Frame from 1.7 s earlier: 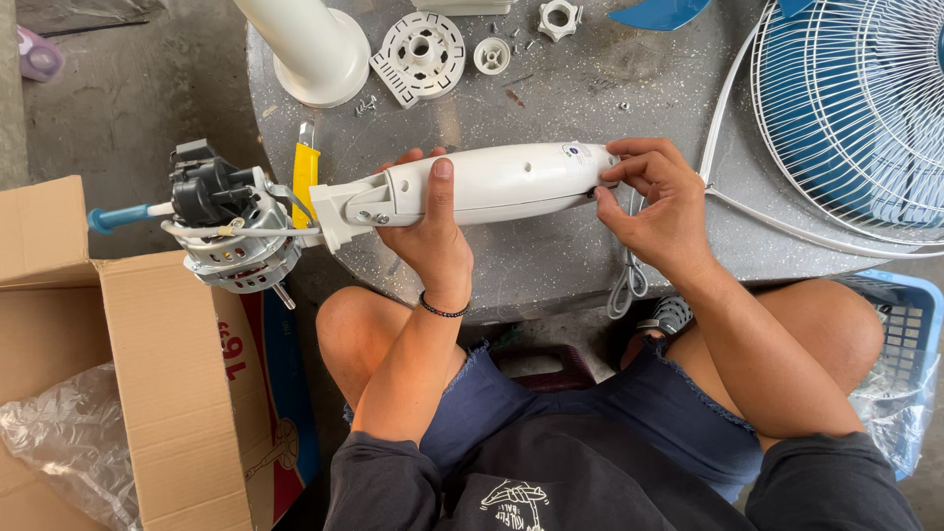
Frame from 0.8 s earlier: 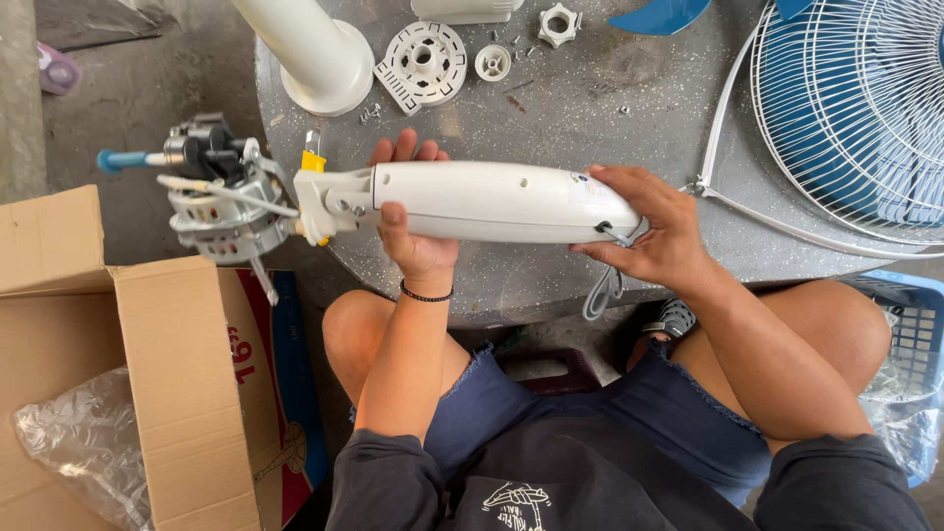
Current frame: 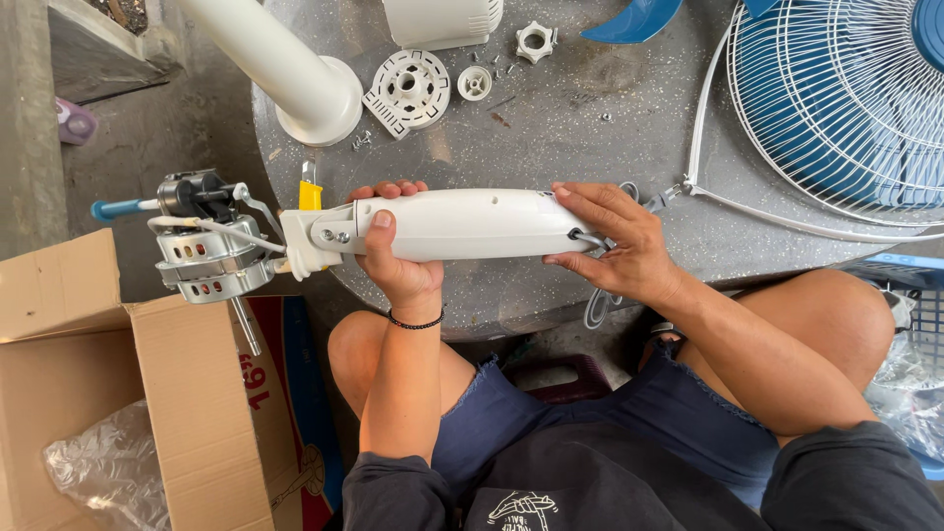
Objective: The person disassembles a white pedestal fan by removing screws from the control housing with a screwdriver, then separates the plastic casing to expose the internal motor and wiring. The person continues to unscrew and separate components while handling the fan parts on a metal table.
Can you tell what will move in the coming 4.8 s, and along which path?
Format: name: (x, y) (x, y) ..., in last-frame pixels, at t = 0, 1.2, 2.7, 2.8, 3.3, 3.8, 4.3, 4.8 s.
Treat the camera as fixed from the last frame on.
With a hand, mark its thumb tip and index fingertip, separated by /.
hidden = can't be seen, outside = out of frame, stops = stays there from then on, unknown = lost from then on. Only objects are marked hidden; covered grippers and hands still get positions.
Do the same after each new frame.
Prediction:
white fan control housing with motor and cord: (440, 224) (433, 231) (432, 231) (431, 230) (433, 227) (474, 234) (486, 252) (484, 237)
left hand: (385, 217)/(365, 190) (362, 238)/(341, 203) (361, 231)/(347, 198) (360, 227)/(346, 196) (385, 222)/(356, 196) (460, 227)/(430, 200) (482, 242)/(462, 218) (490, 233)/(462, 190)
right hand: (548, 263)/(555, 193) (587, 253)/(596, 219) (569, 282)/(570, 210) (568, 284)/(569, 212) (597, 249)/(577, 192) (545, 269)/(556, 186) (560, 309)/(549, 238) (547, 285)/(566, 204)

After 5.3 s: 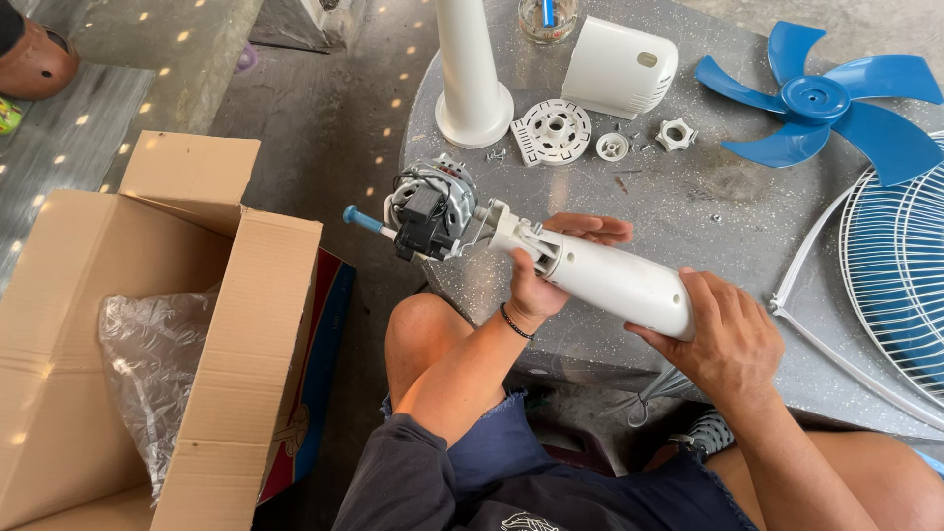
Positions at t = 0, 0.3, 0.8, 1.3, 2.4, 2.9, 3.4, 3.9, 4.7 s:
white fan control housing with motor and cord: (587, 270) (593, 271) (591, 268) (589, 268) (568, 250) (564, 249) (570, 240) (588, 247) (593, 252)
left hand: (515, 253)/(596, 223) (530, 245)/(608, 218) (561, 244)/(611, 214) (591, 268)/(600, 218) (517, 227)/(524, 201) (515, 228)/(519, 200) (513, 213)/(517, 191) (544, 249)/(533, 208) (540, 273)/(557, 196)
right hand: (627, 324)/(687, 273) (626, 325)/(686, 271) (624, 330)/(680, 273) (642, 345)/(673, 271) (743, 306)/(684, 269) (732, 322)/(690, 275) (769, 294)/(699, 255) (704, 320)/(723, 254) (707, 325)/(737, 261)

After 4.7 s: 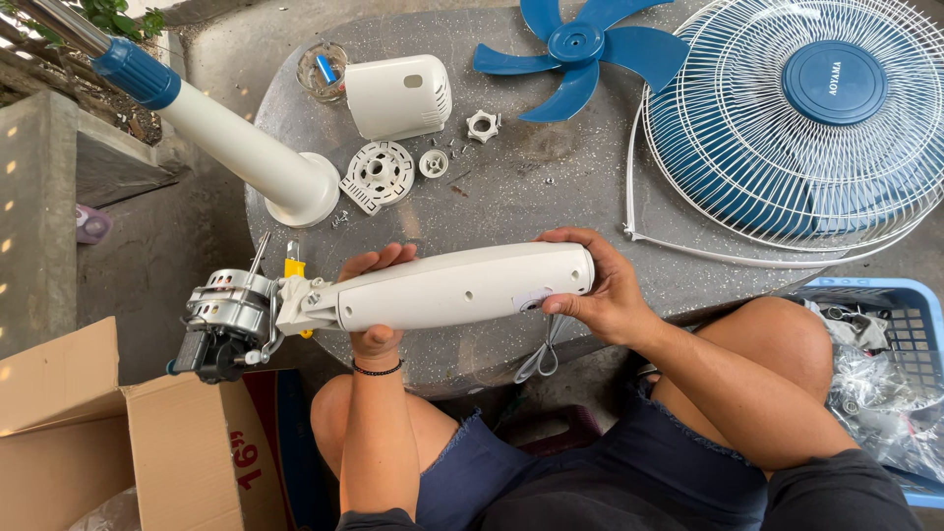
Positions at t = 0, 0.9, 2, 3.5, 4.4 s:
white fan control housing with motor and cord: (423, 292) (464, 278) (441, 290) (323, 309) (230, 390)
left hand: (386, 334)/(373, 256) (433, 299)/(404, 264) (407, 302)/(377, 259) (301, 309)/(272, 284) (194, 412)/(152, 397)
right hand: (547, 307)/(548, 238) (572, 254)/(548, 228) (557, 281)/(541, 247) (650, 188)/(650, 174) (557, 322)/(541, 327)

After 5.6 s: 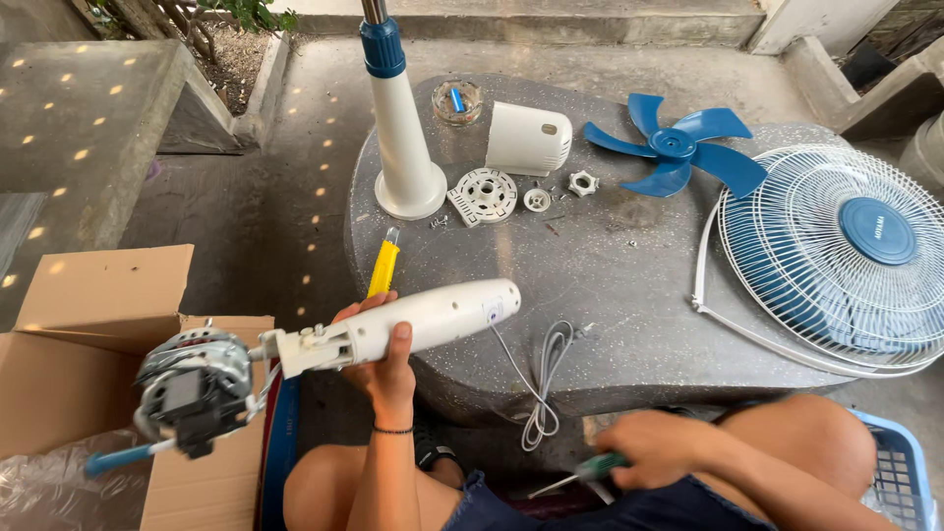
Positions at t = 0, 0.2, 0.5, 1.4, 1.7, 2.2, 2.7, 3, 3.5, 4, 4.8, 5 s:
white fan control housing with motor and cord: (401, 326) (448, 292) (474, 288) (478, 282) (483, 278) (474, 278) (481, 276) (476, 275) (473, 278) stops
green-handled screwdriver: (590, 469) (699, 363) (665, 271) (604, 297) stops
small metal screw: hidden hidden hidden hidden hidden (457, 206) (561, 210) (627, 255) (660, 262) (662, 262) (651, 270) (649, 274)
left hand: (406, 325)/(357, 304) (447, 301)/(406, 280) (477, 292)/(441, 269) (472, 280)/(444, 265) (477, 276)/(447, 262) (475, 275)/(446, 262) (470, 274)/(445, 260) (469, 275)/(441, 262) (451, 280)/(430, 264) (443, 278)/(422, 263) (443, 282)/(422, 266) (445, 289)/(424, 267)
right hand: (623, 477)/(615, 463) (695, 379)/(681, 356) (678, 290)/(682, 272) (625, 270)/(632, 244) (496, 207)/(491, 201) (461, 204)/(462, 202) (567, 202)/(571, 202) (637, 256)/(631, 249) (669, 267)/(664, 258) (670, 269)/(667, 261) (656, 277)/(653, 268) (648, 279)/(641, 267)

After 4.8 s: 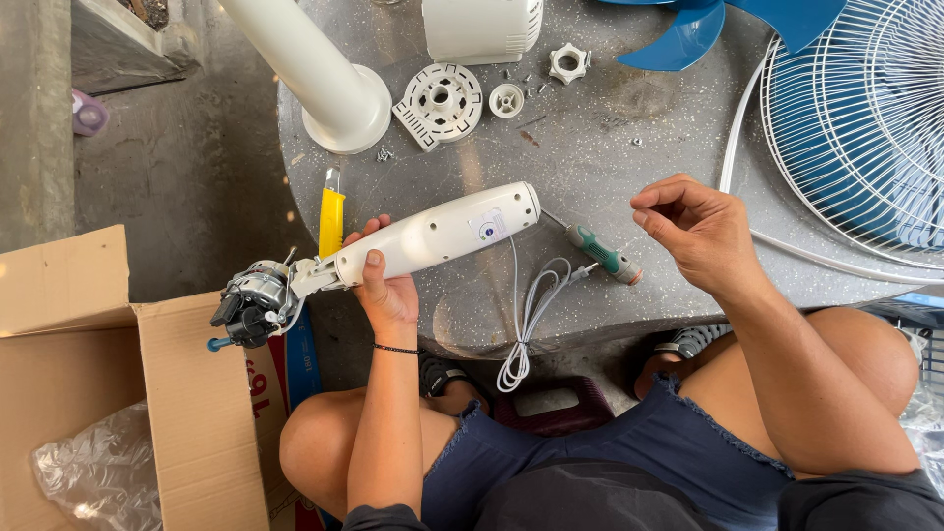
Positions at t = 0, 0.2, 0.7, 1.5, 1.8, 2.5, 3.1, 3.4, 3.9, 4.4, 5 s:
white fan control housing with motor and cord: (409, 245) (410, 249) (402, 298) (425, 300) (419, 277) (403, 238) (396, 248) (404, 246) (421, 230) (438, 230) (437, 227)
green-handled screwdriver: (586, 240) (586, 240) (586, 240) (586, 240) (586, 240) (586, 240) (586, 240) (586, 240) (586, 240) (618, 254) (480, 331)
small metal screw: (634, 208) (633, 212) (579, 266) (583, 248) (584, 241) (366, 272) (367, 259) (388, 246) (390, 261) (405, 261) (408, 260)
left hand: (378, 256)/(357, 234) (377, 270)/(354, 240) (389, 343)/(342, 295) (431, 339)/(377, 301) (431, 299)/(377, 269) (421, 240)/(383, 216) (427, 243)/(388, 216) (424, 246)/(394, 217) (432, 254)/(382, 232) (446, 255)/(396, 231) (450, 252)/(397, 232)
right hand: (641, 216)/(638, 205) (631, 220)/(623, 204) (584, 275)/(562, 246) (592, 260)/(578, 232) (584, 246)/(579, 231) (376, 271)/(366, 262) (377, 259)/(366, 251) (389, 248)/(373, 235) (600, 285)/(608, 248) (639, 287)/(651, 266) (507, 356)/(502, 324)

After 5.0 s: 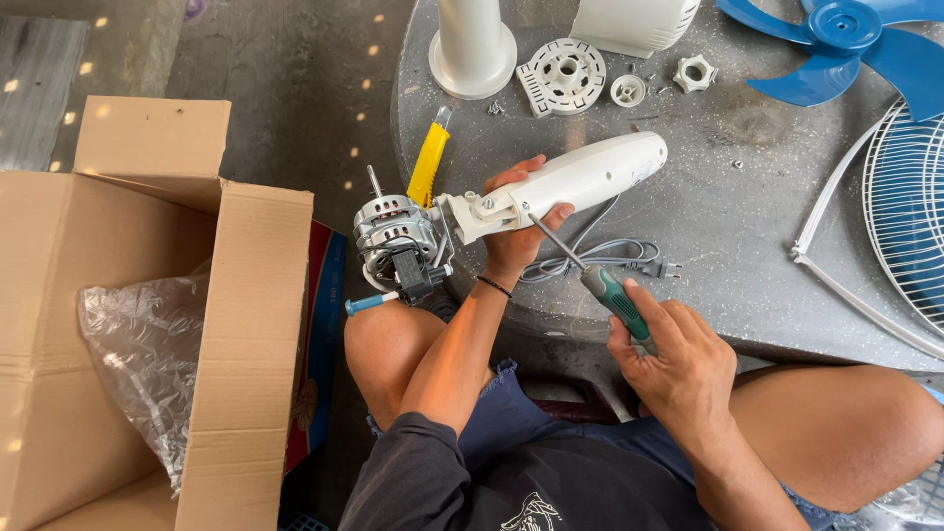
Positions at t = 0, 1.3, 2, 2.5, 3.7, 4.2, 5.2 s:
right hand: (618, 314)/(631, 279) (601, 313)/(636, 288) (598, 306)/(634, 287) (592, 304)/(635, 285) (596, 297)/(635, 285) stops

